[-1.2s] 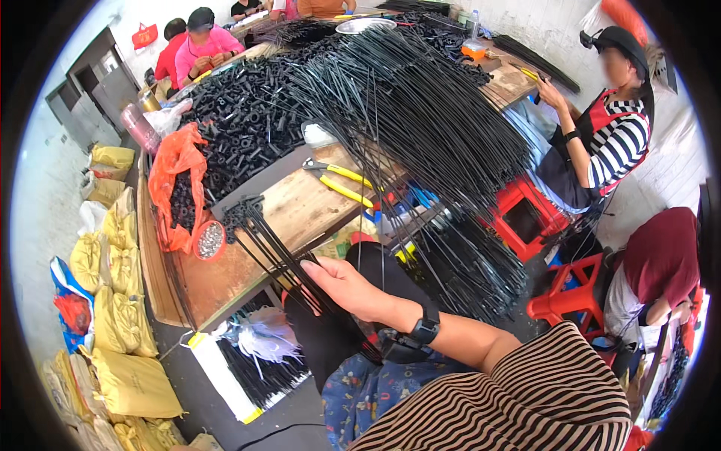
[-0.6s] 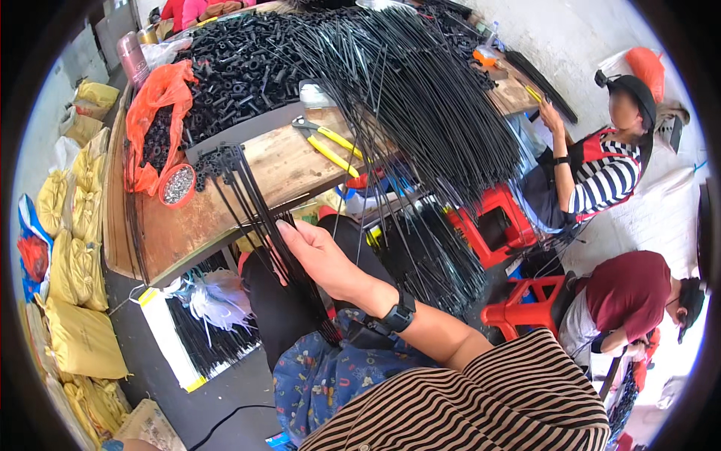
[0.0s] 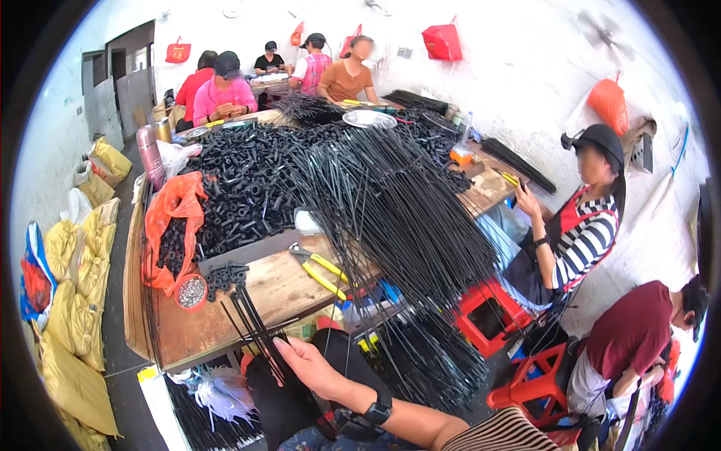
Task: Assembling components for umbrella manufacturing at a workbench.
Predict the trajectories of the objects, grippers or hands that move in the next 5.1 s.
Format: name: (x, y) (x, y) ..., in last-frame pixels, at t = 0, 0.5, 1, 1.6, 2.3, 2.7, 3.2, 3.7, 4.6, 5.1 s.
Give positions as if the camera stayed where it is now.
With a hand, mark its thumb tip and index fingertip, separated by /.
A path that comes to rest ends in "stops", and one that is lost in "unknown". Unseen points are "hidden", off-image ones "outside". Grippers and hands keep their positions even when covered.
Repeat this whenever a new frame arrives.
bundle of black umbrella ribs: (268, 347) (300, 349) (314, 354) (330, 360) (329, 363) (330, 360) (331, 362) (313, 367) (308, 367) (307, 367)
black plastic umbrella runner: hidden hidden hidden hidden (270, 215) (264, 223) (254, 236) (241, 309) (248, 308) (249, 311)
right hand: (279, 341)/(273, 356) (298, 329)/(288, 340) (327, 299)/(308, 310) (311, 336)/(304, 347) (310, 338)/(301, 346) (311, 336)/(303, 347) (313, 333)/(304, 344) (294, 342)/(285, 352) (287, 345)/(283, 346) (287, 343)/(278, 340)

